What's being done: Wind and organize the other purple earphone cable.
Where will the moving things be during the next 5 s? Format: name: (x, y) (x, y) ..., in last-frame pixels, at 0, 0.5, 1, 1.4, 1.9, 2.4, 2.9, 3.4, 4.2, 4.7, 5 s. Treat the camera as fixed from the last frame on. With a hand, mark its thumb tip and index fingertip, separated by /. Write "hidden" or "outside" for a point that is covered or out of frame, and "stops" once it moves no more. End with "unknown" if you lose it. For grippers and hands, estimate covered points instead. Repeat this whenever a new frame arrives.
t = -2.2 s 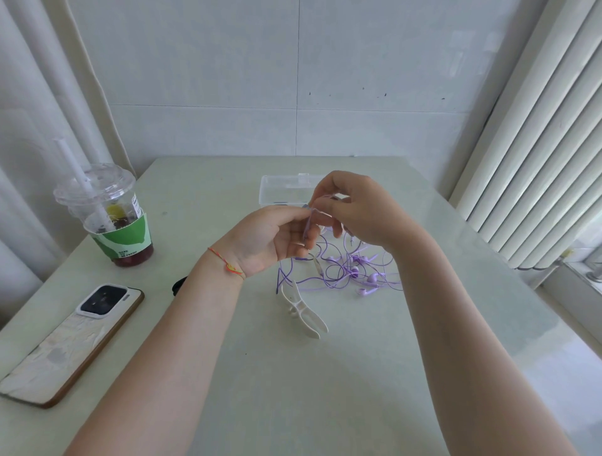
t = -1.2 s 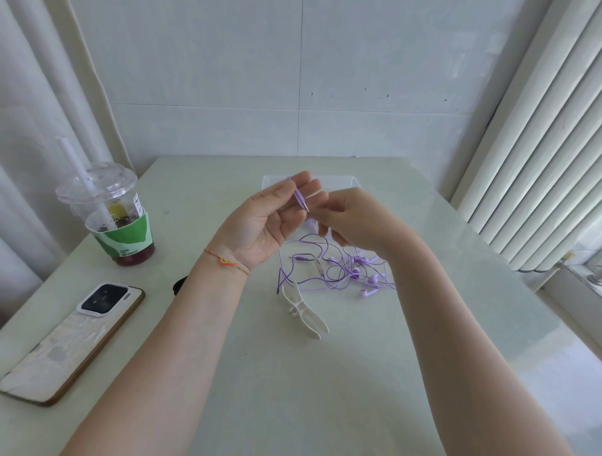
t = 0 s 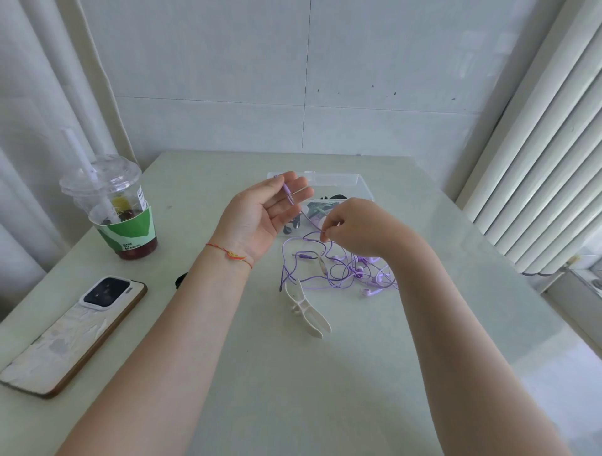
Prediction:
light purple earphone cable: (291, 197) (301, 202) (312, 219) (317, 217) (301, 200) (308, 204) (324, 223) (322, 221) (301, 202) (314, 220) (309, 195)
left hand: (283, 178)/(296, 175) (300, 191)/(309, 186) (311, 210)/(323, 215) (319, 199)/(334, 203) (295, 183)/(305, 179) (312, 204)/(315, 201) (314, 221)/(323, 234) (326, 215)/(341, 226) (299, 186)/(310, 183) (324, 206)/(338, 217) (301, 178)/(317, 174)
right hand: (339, 227)/(321, 240) (329, 224)/(312, 238) (330, 197)/(329, 204) (331, 190)/(325, 200) (312, 226)/(319, 239) (324, 219)/(313, 226) (349, 200)/(343, 204) (350, 195)/(347, 204) (320, 215)/(317, 226) (330, 196)/(325, 203) (314, 211)/(322, 231)

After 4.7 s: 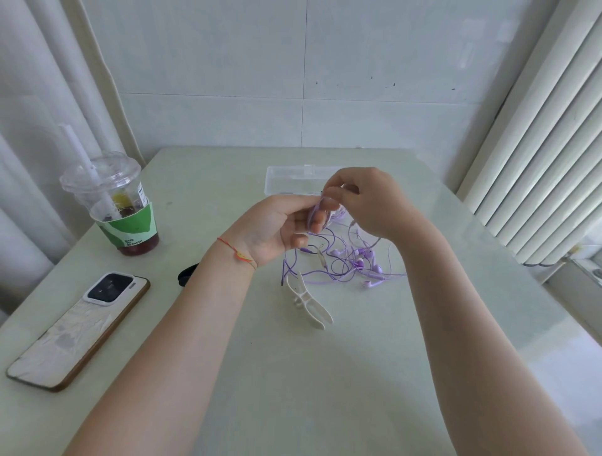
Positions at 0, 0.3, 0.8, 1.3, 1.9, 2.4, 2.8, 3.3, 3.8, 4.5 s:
light purple earphone cable: (314, 212) (309, 188) (308, 210) (312, 196) (301, 193) (315, 220) (314, 204) (299, 188) (317, 217) (302, 186)
left hand: (324, 198)/(338, 208) (300, 170)/(317, 166) (313, 196)/(322, 202) (313, 181)/(330, 182) (300, 178)/(310, 174) (321, 194)/(336, 217) (312, 186)/(336, 196) (292, 174)/(306, 169) (321, 195)/(338, 214) (293, 178)/(312, 170)
right hand: (330, 188)/(325, 196) (314, 203)/(322, 223) (317, 203)/(322, 213) (328, 182)/(323, 197) (308, 211)/(311, 223) (323, 196)/(327, 202) (328, 188)/(322, 200) (312, 216)/(313, 231) (327, 191)/(327, 197) (316, 216)/(317, 230)

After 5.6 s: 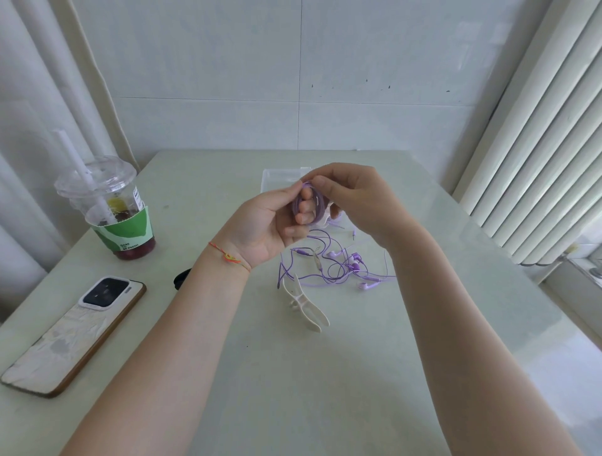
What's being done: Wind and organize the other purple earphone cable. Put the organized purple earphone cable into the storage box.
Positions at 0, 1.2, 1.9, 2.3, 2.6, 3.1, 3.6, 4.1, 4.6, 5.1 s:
light purple earphone cable: (309, 203) (304, 206) (301, 266) (312, 267) (315, 264) (315, 259) (321, 250) (315, 259) (319, 251) (333, 248)
black cable clip: (182, 279) (182, 279) (182, 279) (227, 259) (254, 247) (268, 264) (307, 277) (296, 271) (302, 282) (309, 277)
left hand: (302, 186)/(308, 197) (304, 185)/(302, 193) (295, 240)/(300, 247) (234, 269)/(226, 257) (257, 238)/(249, 251) (277, 239)/(277, 235) (300, 262)/(323, 254) (292, 250)/(307, 256) (292, 252)/(314, 250) (305, 257)/(312, 257)
right hand: (317, 182)/(303, 183) (311, 186)/(307, 188) (309, 252)/(304, 252) (321, 254)/(317, 252) (323, 253)/(319, 251) (321, 245)/(319, 245) (327, 239)/(322, 243) (317, 247)/(305, 250) (321, 242)/(306, 238) (328, 239)/(319, 237)

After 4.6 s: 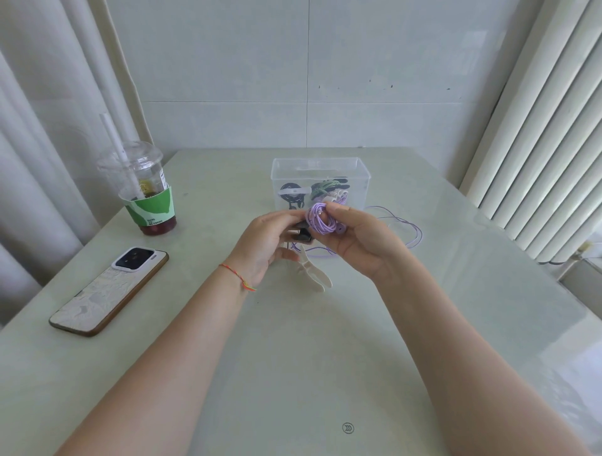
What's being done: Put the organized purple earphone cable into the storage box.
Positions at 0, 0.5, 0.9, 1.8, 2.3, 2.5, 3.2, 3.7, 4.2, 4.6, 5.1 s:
light purple earphone cable: (323, 218) (334, 213) (333, 212) (321, 214) (319, 214) (319, 214) (321, 210) (316, 214) (315, 215) stops
black cable clip: (305, 231) (310, 221) (305, 222) (314, 231) (316, 232) (316, 231) (319, 234) (314, 228) (313, 224) stops
left hand: (298, 218)/(317, 217) (308, 218)/(315, 220) (305, 210)/(311, 225) (321, 224)/(310, 213) (323, 218)/(328, 212) (321, 218)/(327, 217) (330, 220)/(336, 225) (314, 227)/(328, 217) (315, 223)/(321, 209) (306, 221)/(320, 207) (300, 227)/(314, 207)
right hand: (324, 209)/(310, 208) (330, 206)/(321, 204) (331, 203)/(325, 204) (329, 202)/(325, 202) (330, 201)/(325, 199) (330, 201)/(326, 202) (337, 202)/(332, 204) (328, 207)/(324, 207) (327, 207)/(319, 209) (328, 209)/(315, 206) (324, 211)/(316, 216)

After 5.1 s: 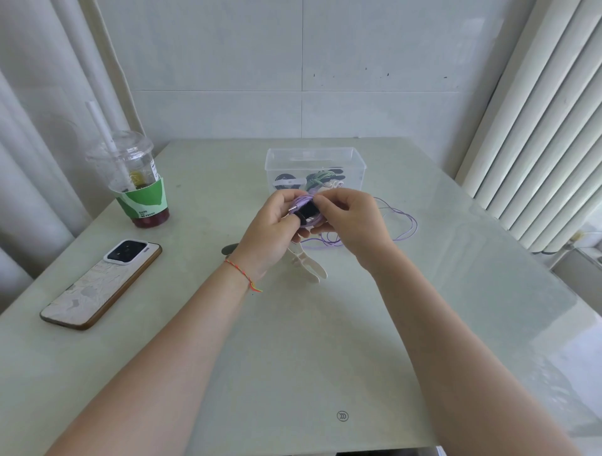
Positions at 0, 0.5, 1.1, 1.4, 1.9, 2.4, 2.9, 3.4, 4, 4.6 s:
light purple earphone cable: (306, 207) (305, 207) (309, 209) (314, 216) (302, 221) (293, 218) (288, 218) (286, 212) (288, 209) (290, 173)
black cable clip: (307, 212) (303, 212) (300, 204) (312, 210) (297, 222) (291, 214) (288, 214) (287, 209) (287, 202) (286, 163)
left hand: (295, 218)/(309, 198) (306, 210)/(298, 190) (298, 214)/(305, 191) (301, 205)/(314, 202) (300, 217)/(299, 207) (292, 206)/(282, 200) (287, 205)/(270, 203) (282, 202)/(268, 204) (278, 195)/(270, 202) (277, 162)/(273, 165)
right hand: (319, 202)/(310, 208) (322, 200)/(312, 208) (318, 196)/(321, 192) (322, 200)/(323, 202) (317, 208)/(311, 209) (312, 215)/(312, 210) (311, 212)/(309, 219) (316, 212)/(315, 217) (319, 212)/(317, 205) (314, 182)/(308, 178)

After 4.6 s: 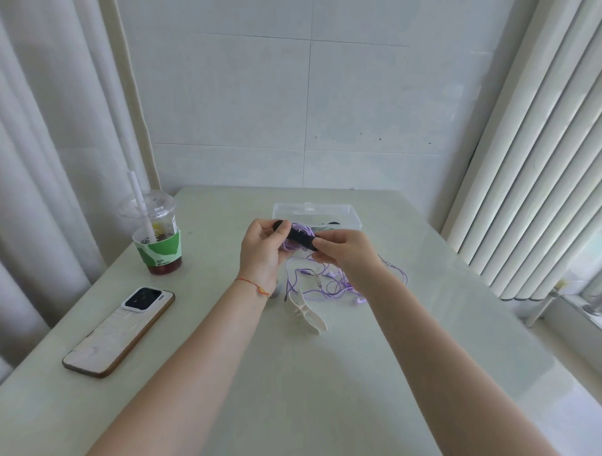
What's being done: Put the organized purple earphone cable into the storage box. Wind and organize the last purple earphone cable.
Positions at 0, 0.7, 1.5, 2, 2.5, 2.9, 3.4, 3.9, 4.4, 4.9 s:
light purple earphone cable: (297, 236) (316, 200) (308, 226) stops
black cable clip: (297, 236) (312, 192) (304, 212) stops
dark purple earphone cable: (322, 280) (322, 280) (322, 280) (322, 283) (349, 252) (317, 261) (325, 264) (324, 253) (308, 266) (321, 229)
left hand: (286, 224)/(283, 227) (270, 211)/(273, 209) (282, 222)/(292, 217) (304, 253)/(311, 244) (286, 222)/(290, 227) (304, 232)/(311, 231) (270, 233)/(270, 220) (312, 240)/(312, 247) (315, 230)/(317, 241) (291, 238)/(293, 243)
right hand: (317, 242)/(312, 238) (328, 204)/(328, 203) (330, 210)/(321, 212) (326, 249)/(327, 256) (358, 212)/(356, 214) (306, 225)/(304, 217) (333, 232)/(331, 248) (351, 218)/(348, 226) (323, 232)/(304, 226) (369, 214)/(367, 213)

